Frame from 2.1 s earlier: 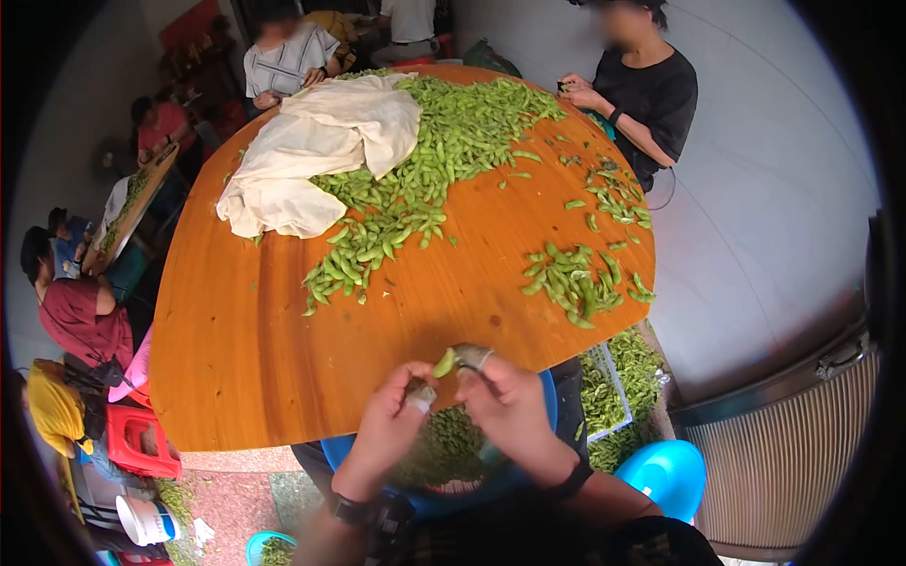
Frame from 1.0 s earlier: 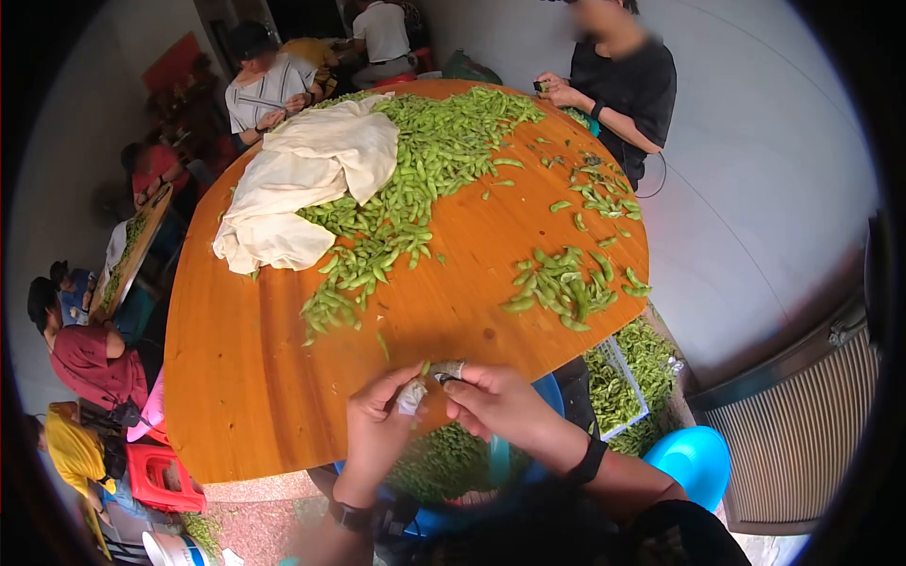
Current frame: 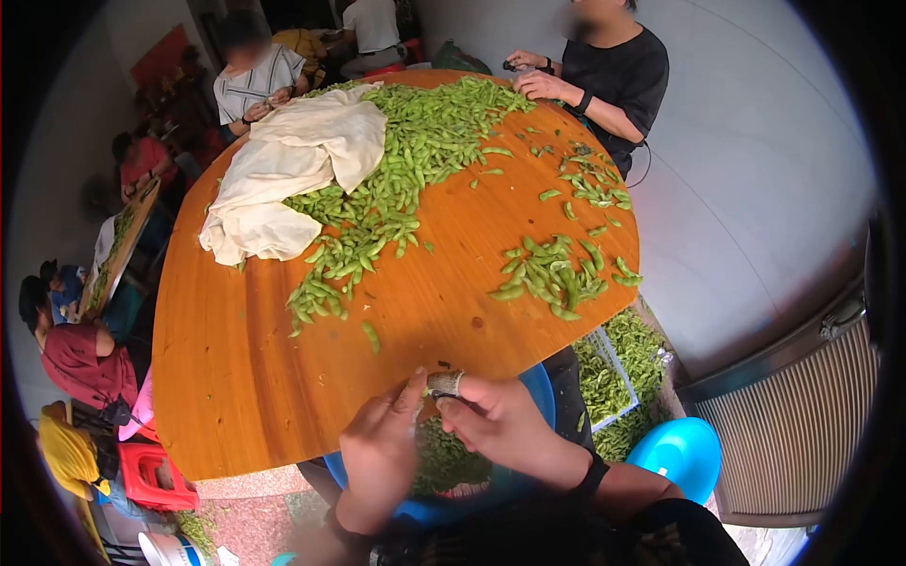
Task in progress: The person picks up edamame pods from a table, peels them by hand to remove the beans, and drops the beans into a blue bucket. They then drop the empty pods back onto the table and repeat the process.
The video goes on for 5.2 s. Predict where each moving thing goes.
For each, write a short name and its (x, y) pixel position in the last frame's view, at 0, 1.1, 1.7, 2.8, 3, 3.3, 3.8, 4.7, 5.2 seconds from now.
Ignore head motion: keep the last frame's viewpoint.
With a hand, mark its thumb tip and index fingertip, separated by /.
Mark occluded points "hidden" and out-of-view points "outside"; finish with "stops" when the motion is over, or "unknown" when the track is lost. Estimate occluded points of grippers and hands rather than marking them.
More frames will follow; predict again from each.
small knife with teal handle: (484, 429) (500, 422) (496, 452) (523, 408) (561, 374) (544, 385) (497, 425) (499, 438) (497, 437)
green edamame pod: (428, 389) (437, 388) (439, 406) (484, 344) (506, 294) stops
green edamame pod: (371, 335) (371, 335) (371, 335) (371, 335) (371, 335) (371, 335) (435, 366) (439, 388) (436, 394)
left hand: (419, 412)/(422, 377) (425, 419)/(417, 388) (432, 424)/(424, 414) (435, 447)/(441, 437) (421, 453)/(442, 433) (355, 338)/(364, 321) (423, 394)/(434, 361) (425, 407)/(435, 383) (435, 412)/(435, 389)
right hand: (442, 405)/(429, 401) (462, 404)/(451, 386) (456, 411)/(441, 412) (502, 358)/(487, 358) (545, 319)/(530, 318) (518, 348)/(502, 336) (453, 387)/(445, 397) (456, 400)/(444, 405) (458, 414)/(444, 409)

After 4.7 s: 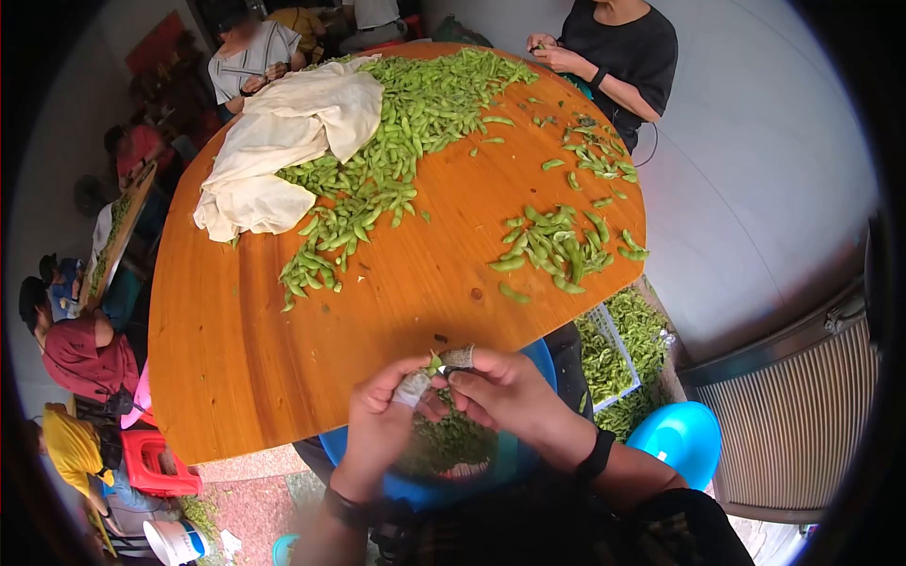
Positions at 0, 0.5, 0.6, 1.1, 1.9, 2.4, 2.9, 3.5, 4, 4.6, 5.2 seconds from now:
small knife with teal handle: (498, 417) (495, 417) (496, 418) (526, 378) (533, 298) (484, 344) (484, 357) (464, 361) (463, 359) (459, 353) (477, 338)
green edamame pod: (435, 364) (431, 370) (430, 373) (483, 312) hidden hidden hidden hidden hidden hidden hidden
green edamame pod: hidden hidden hidden hidden hidden (383, 290) (430, 294) (424, 296) (422, 290) (415, 289) (412, 292)
left hand: (420, 383)/(430, 358) (431, 389)/(431, 365) (424, 390)/(431, 367) (416, 422)/(438, 407) (331, 281)/(321, 282) (371, 306)/(368, 292) (420, 316)/(429, 282) (412, 318)/(414, 296) (400, 309)/(408, 284) (393, 315)/(409, 280) (383, 290)/(406, 283)
right hand: (453, 377)/(439, 381) (454, 391)/(439, 386) (453, 393)/(440, 386) (507, 342)/(495, 320) (506, 277)/(507, 270) (429, 310)/(423, 317) (442, 314)/(428, 317) (424, 312)/(408, 304) (423, 301)/(419, 308) (416, 301)/(410, 307) (423, 297)/(413, 303)

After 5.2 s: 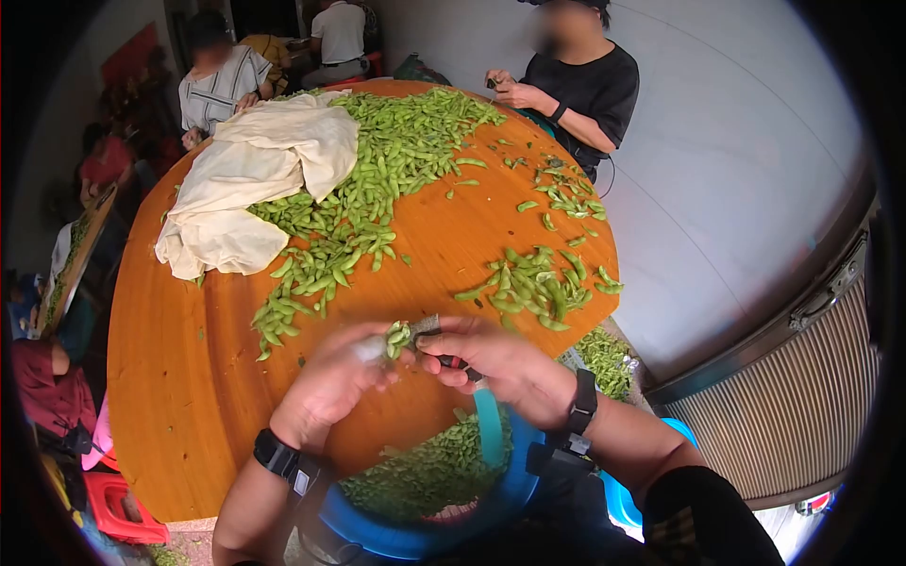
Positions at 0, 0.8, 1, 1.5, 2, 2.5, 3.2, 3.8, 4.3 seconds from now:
small knife with teal handle: (478, 382) (491, 366) (492, 363) (495, 355) (488, 371) (472, 378) (481, 355) (464, 368) (460, 372)
green edamame pod: (398, 338) (459, 285) stops
green edamame pod: hidden hidden hidden hidden (412, 321) (402, 329) (406, 340) (384, 324) (389, 328)
left hand: (377, 338)/(398, 330) (383, 403)/(401, 389) (424, 474)/(439, 458) (295, 314)/(303, 297) (393, 349)/(411, 293) (391, 359)/(403, 302) (388, 342)/(391, 332) (387, 343)/(390, 297) (380, 347)/(392, 300)
right hand: (421, 344)/(409, 350) (468, 350)/(452, 338) (464, 385)/(453, 374) (474, 347)/(454, 332) (433, 335)/(429, 350) (417, 342)/(411, 351) (437, 327)/(431, 318) (408, 338)/(402, 347) (403, 336)/(395, 340)

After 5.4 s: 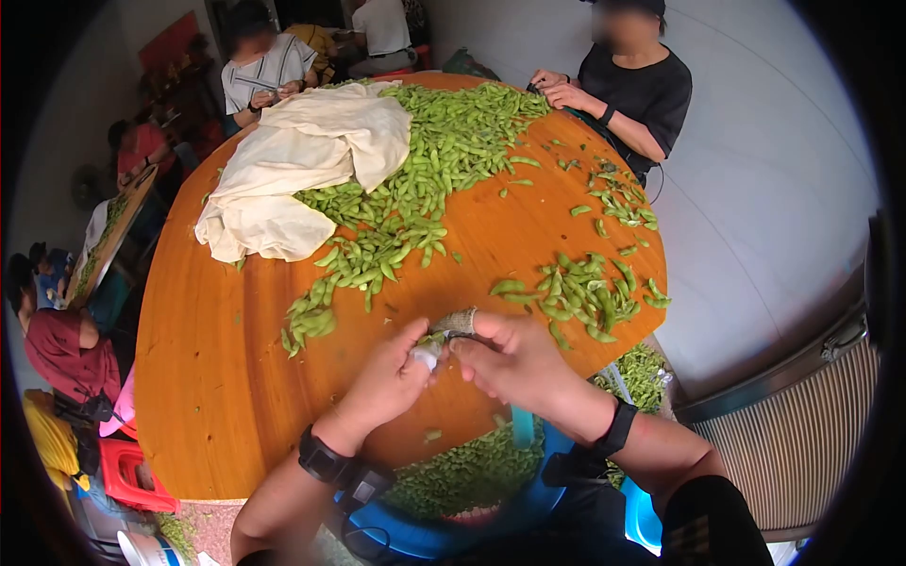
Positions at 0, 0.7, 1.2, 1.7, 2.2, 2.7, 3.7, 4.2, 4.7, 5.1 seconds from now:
small knife with teal handle: (512, 382) (519, 382) (528, 388) (608, 341) (553, 374) (522, 383) (527, 375) (518, 386) (538, 374) (526, 378)
green edamame pod: (432, 340) (438, 333) (445, 335) (547, 307) hidden hidden hidden hidden hidden hidden
green edamame pod: hidden hidden hidden hidden (445, 308) (455, 324) (459, 318) (451, 328) (479, 316) (456, 322)
left hand: (428, 348)/(440, 344) (431, 337)/(444, 336) (424, 348)/(446, 345) (391, 330)/(378, 325) (423, 335)/(442, 305) (442, 348)/(460, 309) (440, 350)/(459, 304) (436, 352)/(456, 312) (405, 322)/(419, 299) (442, 335)/(438, 320)
right hand: (458, 347)/(445, 352) (468, 333)/(460, 343) (478, 339)/(465, 340) (576, 296)/(571, 308) (502, 336)/(484, 333) (474, 340)/(459, 343) (478, 329)/(466, 337) (470, 336)/(461, 339) (494, 321)/(483, 320) (480, 334)/(469, 335)

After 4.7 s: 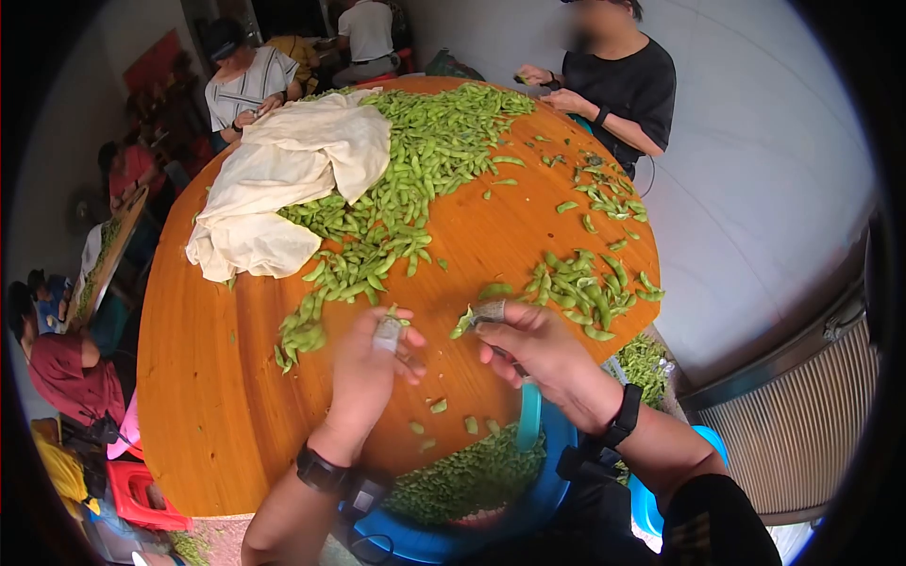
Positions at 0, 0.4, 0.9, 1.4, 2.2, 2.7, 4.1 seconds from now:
small knife with teal handle: (527, 379) (514, 384) (512, 394) (533, 387) (545, 353) (598, 342) (545, 405)
green edamame pod: (463, 324) (440, 332) (440, 343) (458, 340) (494, 295) hidden hidden
left hand: (391, 334)/(404, 310) (427, 345)/(423, 330) (440, 356)/(431, 339) (433, 363)/(449, 327) (450, 400)/(474, 378) (352, 303)/(350, 286) (459, 367)/(475, 328)
right hand: (478, 328)/(468, 328) (464, 342)/(454, 344) (457, 356)/(450, 361) (483, 347)/(471, 345) (493, 312)/(498, 312) (560, 306)/(548, 297) (501, 361)/(490, 374)

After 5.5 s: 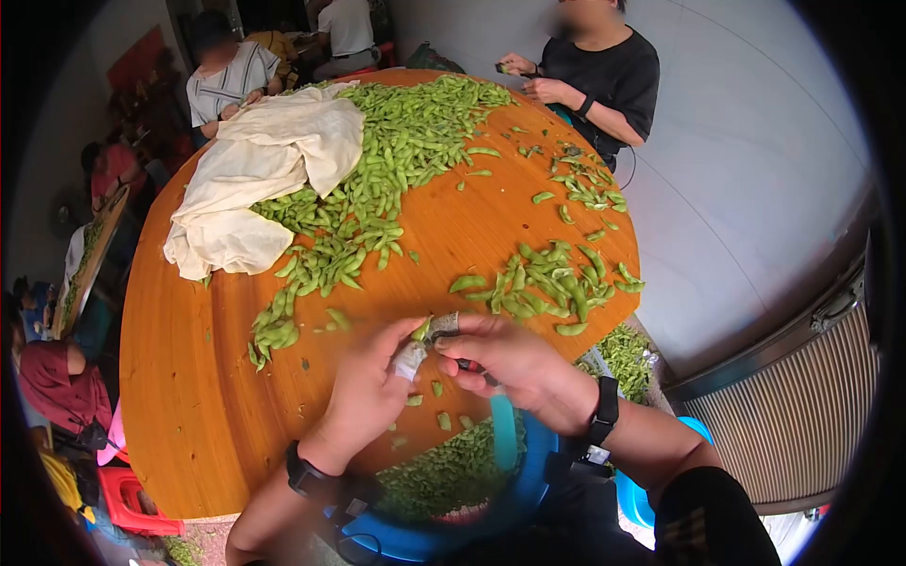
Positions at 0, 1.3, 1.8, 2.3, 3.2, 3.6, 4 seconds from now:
small knife with teal handle: (495, 391) (497, 387) (491, 388) (485, 391) (501, 414) (501, 418) (498, 407)
green edamame pod: (422, 330) (419, 330) (411, 331) (405, 346) (423, 370) (418, 371) (419, 353)
left hand: (401, 359)/(422, 325) (404, 357)/(422, 318) (396, 346)/(417, 323) (388, 341)/(411, 327) (408, 372)/(422, 363) (404, 370)/(425, 345) (400, 389)/(411, 321)
right hand: (443, 346)/(428, 340) (437, 349)/(426, 349) (432, 350)/(426, 351) (430, 362)/(416, 358) (448, 390)/(435, 386) (447, 387)/(431, 389) (442, 373)/(432, 361)

